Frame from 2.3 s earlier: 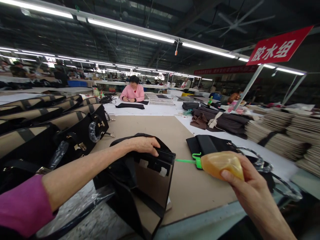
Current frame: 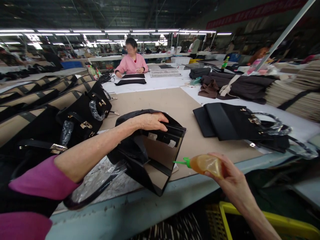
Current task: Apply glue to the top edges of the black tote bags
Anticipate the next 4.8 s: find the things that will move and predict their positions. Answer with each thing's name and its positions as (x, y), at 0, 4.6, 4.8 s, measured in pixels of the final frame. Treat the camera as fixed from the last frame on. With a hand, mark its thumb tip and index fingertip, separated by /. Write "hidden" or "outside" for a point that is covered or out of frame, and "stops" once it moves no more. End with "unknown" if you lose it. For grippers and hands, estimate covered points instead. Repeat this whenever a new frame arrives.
black tote bag with tan sides: (150, 152) (131, 166) (131, 167)
yellow glue bottle with green nozzle: (205, 165) (186, 203) (186, 208)
left hand: (165, 130)/(165, 131) (146, 148)/(154, 140) (148, 147)/(154, 140)
right hand: (206, 169)/(209, 157) (188, 204)/(187, 190) (187, 207)/(186, 192)

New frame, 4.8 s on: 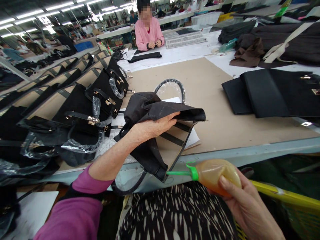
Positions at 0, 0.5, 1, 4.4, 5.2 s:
black tote bag with tan sides: (158, 137) (158, 137) (157, 136) (145, 118) (155, 122)
yellow glue bottle with green nozzle: (217, 175) (218, 176) (220, 170) (297, 144) (235, 75)
left hand: (174, 120)/(179, 113) (169, 121)/(176, 118) (164, 119)/(175, 120) (147, 111)/(151, 116) (139, 106)/(124, 98)
right hand: (219, 175)/(214, 163) (219, 176)/(215, 166) (221, 175)/(228, 160) (301, 155)/(285, 136) (246, 74)/(229, 67)

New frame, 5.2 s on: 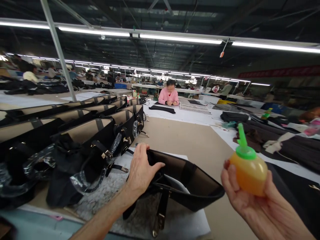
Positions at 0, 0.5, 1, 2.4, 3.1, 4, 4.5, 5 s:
black tote bag with tan sides: (173, 187) (174, 179) (172, 180) (176, 176) (177, 175) (169, 191) (169, 192) (170, 193)
yellow glue bottle with green nozzle: (249, 172) (226, 156) (227, 157) (220, 151) (242, 165) (301, 213) (290, 196) (287, 200)
left hand: (160, 162)/(151, 150) (161, 147)/(150, 144) (148, 161)/(151, 154) (155, 152)/(155, 149) (159, 143)/(155, 146) (191, 161)/(193, 160) (192, 164)/(194, 163) (193, 164)/(195, 163)
right hand: (258, 176)/(242, 162) (234, 150)/(227, 147) (235, 151)/(228, 148) (226, 148)/(223, 145) (255, 160)/(245, 155) (310, 223)/(310, 201) (296, 203)/(303, 187) (286, 206)/(299, 190)

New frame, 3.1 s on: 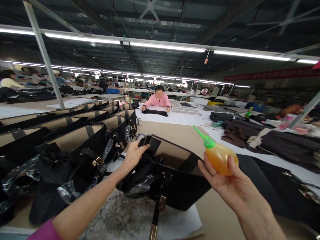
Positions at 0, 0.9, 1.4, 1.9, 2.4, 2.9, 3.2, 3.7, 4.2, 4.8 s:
black tote bag with tan sides: (167, 175) (160, 190) (160, 192) (161, 193) (161, 193) (162, 192) (163, 192) (164, 189) (165, 189) (153, 167)
yellow glue bottle with green nozzle: (220, 158) (265, 193) (255, 180) (253, 183) (252, 185) (242, 198) (238, 211) (229, 235) outside (218, 214)
left hand: (150, 145)/(146, 149) (180, 159)/(181, 159) (181, 162)/(183, 161) (182, 163)/(183, 162) (182, 163)/(183, 162) (182, 162)/(183, 162) (182, 163)/(183, 162) (182, 164)/(184, 164) (182, 163)/(182, 164) (168, 151)/(168, 152)
right hand: (228, 152)/(223, 150) (269, 200)/(271, 183) (258, 185)/(264, 171) (252, 189)/(261, 174) (253, 192)/(259, 177) (243, 204)/(247, 188) (240, 217)/(242, 200) outside/(231, 221) outside/(230, 233) (222, 217)/(223, 207)

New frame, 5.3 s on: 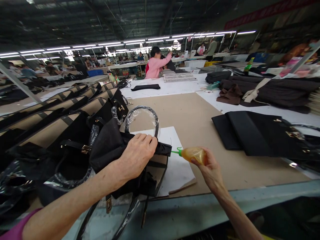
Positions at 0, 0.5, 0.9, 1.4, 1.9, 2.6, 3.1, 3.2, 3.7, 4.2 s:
black tote bag with tan sides: (136, 160) (135, 164) (134, 169) (134, 172) stops
yellow glue bottle with green nozzle: (194, 155) (189, 159) (191, 164) (190, 166) (191, 169) (193, 183) (195, 198) (196, 198) (198, 198) (199, 204)
left hand: (146, 149)/(153, 146) (145, 154)/(152, 149) (142, 163)/(150, 154) (144, 165)/(152, 155) (144, 168)/(152, 157) (146, 165)/(153, 156) stops
right hand: (192, 157)/(197, 149) (188, 160)/(191, 152) (191, 164)/(193, 158) (190, 166)/(192, 161) (192, 168)/(191, 164) (193, 183)/(190, 175) (197, 198)/(193, 185) (198, 199)/(193, 186) (200, 195)/(195, 186) (201, 201)/(196, 194)

